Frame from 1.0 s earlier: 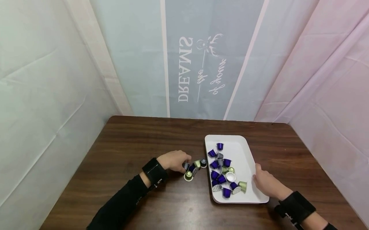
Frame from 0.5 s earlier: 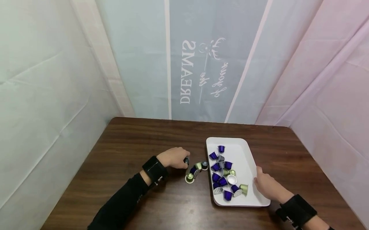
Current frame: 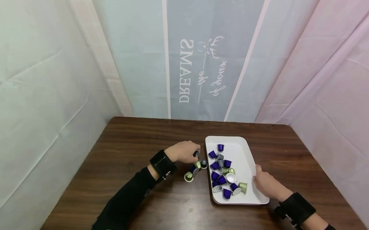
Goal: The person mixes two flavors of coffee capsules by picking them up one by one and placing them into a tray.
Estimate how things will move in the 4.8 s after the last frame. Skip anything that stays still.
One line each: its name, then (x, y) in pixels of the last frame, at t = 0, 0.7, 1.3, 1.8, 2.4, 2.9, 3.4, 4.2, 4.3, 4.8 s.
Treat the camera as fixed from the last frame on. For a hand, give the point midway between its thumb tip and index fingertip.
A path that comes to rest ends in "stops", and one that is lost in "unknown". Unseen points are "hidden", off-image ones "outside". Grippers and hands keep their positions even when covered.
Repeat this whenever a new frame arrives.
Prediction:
silver-grey coffee capsule: (197, 154) (221, 154) (233, 154) (237, 157) stops
light green coffee capsule: (198, 165) (198, 165) (198, 165) (198, 165) (198, 165) (198, 165) hidden hidden hidden (205, 155)
left hand: (200, 158) (225, 156) (236, 157) (243, 152) (208, 154) (202, 168) (207, 167) (199, 161) (199, 160) (212, 159)

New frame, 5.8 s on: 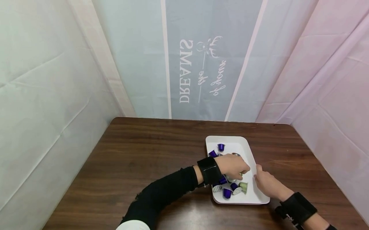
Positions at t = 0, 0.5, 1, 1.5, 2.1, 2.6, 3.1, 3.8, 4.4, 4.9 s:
light green coffee capsule: (242, 174) (246, 177) (249, 180) stops
light green coffee capsule: (187, 176) (187, 176) (187, 176) (187, 176) (187, 176) (189, 175) (186, 172) (209, 158) (229, 157) (235, 156)
left hand: (245, 179) (248, 178) (242, 165) (202, 165) (189, 181) (193, 179) (188, 174) (213, 161) (234, 160) (239, 160)

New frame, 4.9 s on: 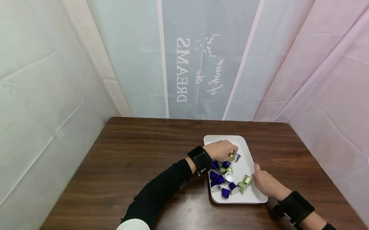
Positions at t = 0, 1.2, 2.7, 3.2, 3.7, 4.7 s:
light green coffee capsule: (232, 156) (246, 167) stops
dark blue coffee capsule: hidden hidden (192, 161) (211, 153) (226, 152) (227, 147)
left hand: (237, 159) (202, 168) (198, 166) (216, 156) (232, 155) (205, 153)

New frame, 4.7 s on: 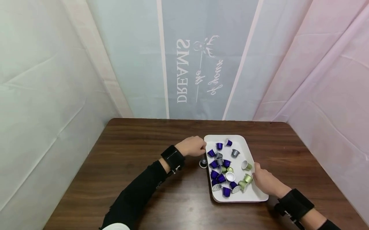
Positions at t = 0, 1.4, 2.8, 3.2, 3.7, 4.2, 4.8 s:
dark grey coffee capsule: (203, 163) (197, 158) (201, 154) (216, 157) (234, 162) (239, 164) (240, 163)
left hand: (206, 153) (200, 162) (206, 157) (220, 160) (238, 165) (243, 166) (245, 165)

